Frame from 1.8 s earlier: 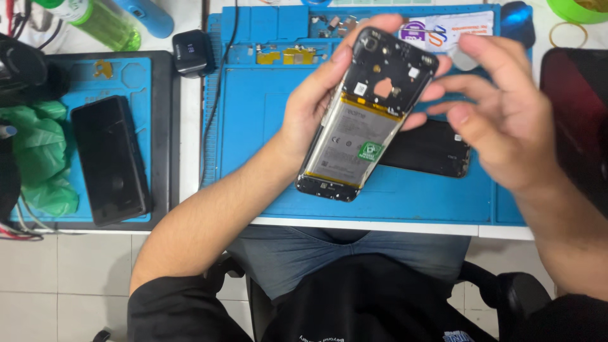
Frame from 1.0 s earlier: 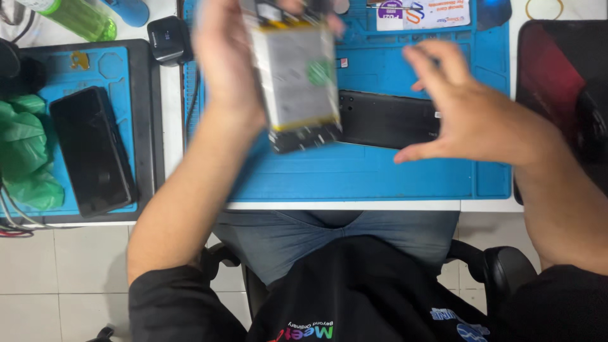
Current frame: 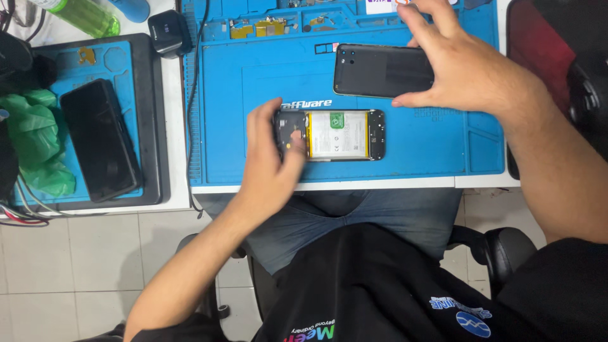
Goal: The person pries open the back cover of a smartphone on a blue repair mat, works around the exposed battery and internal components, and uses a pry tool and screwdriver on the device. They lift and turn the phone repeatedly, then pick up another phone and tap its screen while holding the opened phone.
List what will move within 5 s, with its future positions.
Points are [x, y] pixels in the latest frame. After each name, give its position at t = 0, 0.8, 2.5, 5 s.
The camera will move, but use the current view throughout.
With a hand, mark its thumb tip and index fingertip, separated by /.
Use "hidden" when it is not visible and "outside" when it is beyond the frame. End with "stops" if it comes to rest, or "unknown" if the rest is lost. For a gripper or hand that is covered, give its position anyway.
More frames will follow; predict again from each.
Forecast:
phone back cover: [387, 71] [426, 30] [377, 64] [319, 18]
left hand: [296, 139]/[277, 102] [316, 53]/[321, 31] [319, 76]/[324, 56] outside
right hand: [399, 110]/[401, 6] [438, 81]/outside [441, 65]/[465, 22] unknown

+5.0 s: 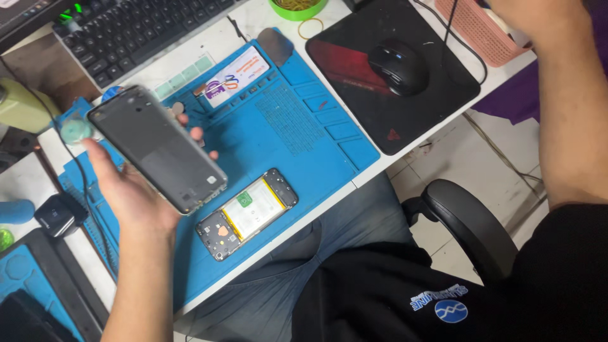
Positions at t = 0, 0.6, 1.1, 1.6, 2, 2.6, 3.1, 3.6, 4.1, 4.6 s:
phone back cover: [158, 149] [152, 147] [135, 154] [104, 161] [103, 156] [87, 163] [88, 169] [103, 167] [123, 161] [203, 144]
blue toothbrush: hidden hidden [274, 82] [219, 117] [226, 123] [223, 121] [227, 168] [242, 127] [298, 13] [264, 126]
left hand: [85, 144]/[160, 106] [92, 161]/[165, 110] [114, 165]/[147, 114] [112, 159]/[125, 119] [108, 168]/[132, 118] [90, 184]/[117, 124] [84, 189]/[118, 121] [102, 188]/[129, 120] [102, 174]/[154, 122] [148, 160]/[225, 137]

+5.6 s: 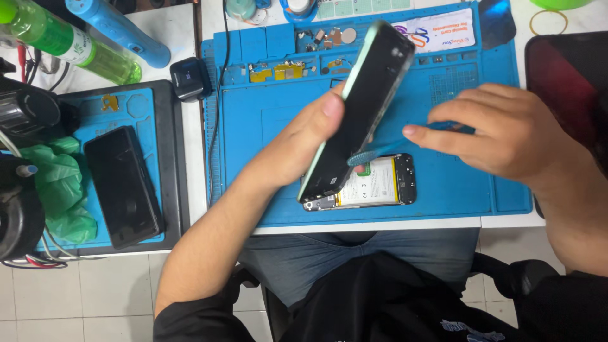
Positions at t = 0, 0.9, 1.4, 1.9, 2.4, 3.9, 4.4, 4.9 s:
phone back cover: [357, 114] [342, 111] [359, 119] [350, 115] [357, 150] [358, 116] [356, 87] [325, 117]
blue toothbrush: [404, 143] [427, 89] [441, 56] [411, 105] [464, 69] [452, 35] [429, 82] [424, 173]
left hand: [334, 103]/[376, 84] [297, 73]/[382, 108] [321, 88]/[397, 116] [308, 79]/[390, 110] [335, 89]/[403, 140] [318, 75]/[395, 99] [301, 70]/[379, 74] [280, 132]/[346, 92]

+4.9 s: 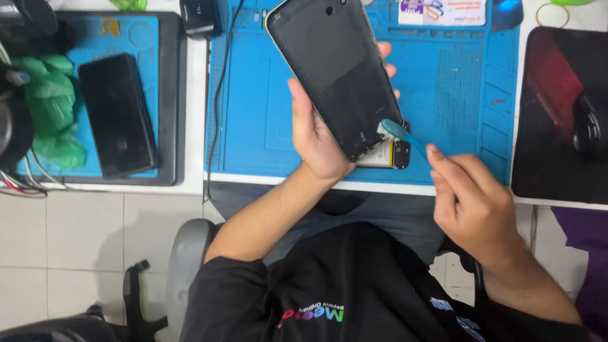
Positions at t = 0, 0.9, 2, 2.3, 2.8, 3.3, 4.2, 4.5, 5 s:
phone back cover: [334, 74] [331, 70] [360, 74] [363, 80] [398, 93] [279, 67] [277, 79] [318, 63] [341, 61]
blue toothbrush: [418, 145] [383, 158] [384, 136] [368, 121] [446, 146] [468, 124] [511, 84] stops
small SIM card tray: [356, 45] [356, 45] [356, 45] [356, 45] [356, 45] [356, 45] [354, 45] [371, 31] [361, 59]
left hand: [288, 83]/[359, 51] [285, 99]/[342, 43] [314, 98]/[368, 57] [310, 103]/[363, 55] [341, 77]/[418, 78] [207, 56]/[290, 42] [277, 121]/[224, 35] [313, 99]/[273, 20] [316, 93]/[282, 25]
right hand: [432, 181]/[414, 157] [410, 182]/[397, 157] [415, 170]/[403, 140] [408, 163]/[388, 129] [495, 147]/[471, 142] unknown

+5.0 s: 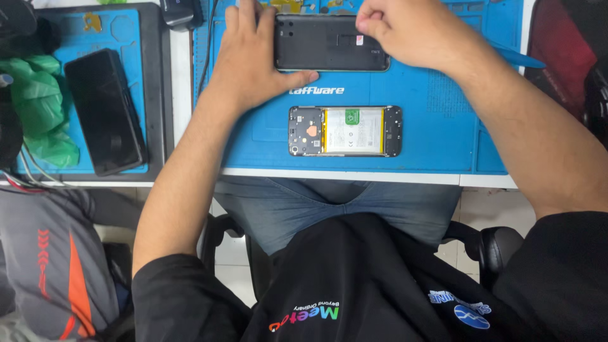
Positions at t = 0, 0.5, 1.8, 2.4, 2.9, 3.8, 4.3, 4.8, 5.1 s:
opened smartphone with exposed battery: [345, 131] [347, 131] [383, 107] [367, 100] [303, 74] [343, 46] [353, 44] [353, 29] [358, 29]
blue toothbrush: [513, 58] [470, 49] [461, 49] [450, 70] [442, 77] hidden hidden hidden hidden
left hand: [310, 78]/[271, 8] [300, 164]/[304, 88] [341, 159]/[314, 74] [338, 127]/[290, 50] [282, 63]/[233, 17] [335, 62]/outside [344, 67]/outside [355, 55]/outside [361, 43]/outside
right hand: [361, 25]/[364, 23] [477, 57]/[480, 40] [430, 70]/[417, 73] [426, 86]/[406, 90] [441, 90]/[444, 57] [385, 121]/[375, 29] [384, 123]/[379, 28] [377, 119]/[371, 39] [381, 116]/[370, 37]

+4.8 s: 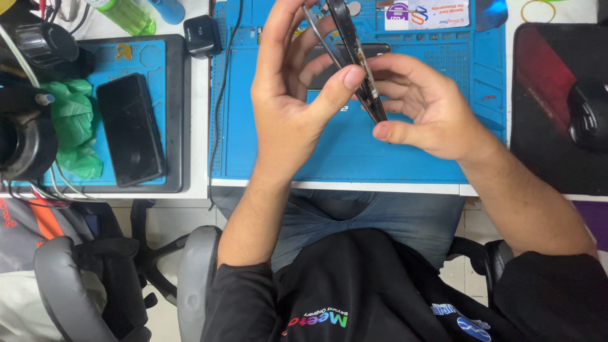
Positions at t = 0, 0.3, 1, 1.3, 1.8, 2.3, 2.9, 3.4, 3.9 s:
opened smartphone with exposed battery: [355, 55] [360, 54] [366, 136] [364, 135] [362, 108] [329, 56] [339, 69] [338, 73] [343, 93]
left hand: [357, 77]/[300, 4] [363, 67]/outside [304, 147]/[384, 47] [324, 163]/[391, 72] [332, 128]/[374, 60] [329, 68]/[298, 23] [345, 80]/[304, 26] [350, 85]/[305, 33] [327, 131]/[271, 67]
right hand: [378, 134]/[370, 65] [381, 131]/[369, 63] [449, 171]/[344, 145] [435, 159]/[348, 139] [433, 119]/[352, 123] outside/[538, 314] [431, 126]/[442, 31] [376, 117]/[366, 59] [371, 140]/[357, 70]

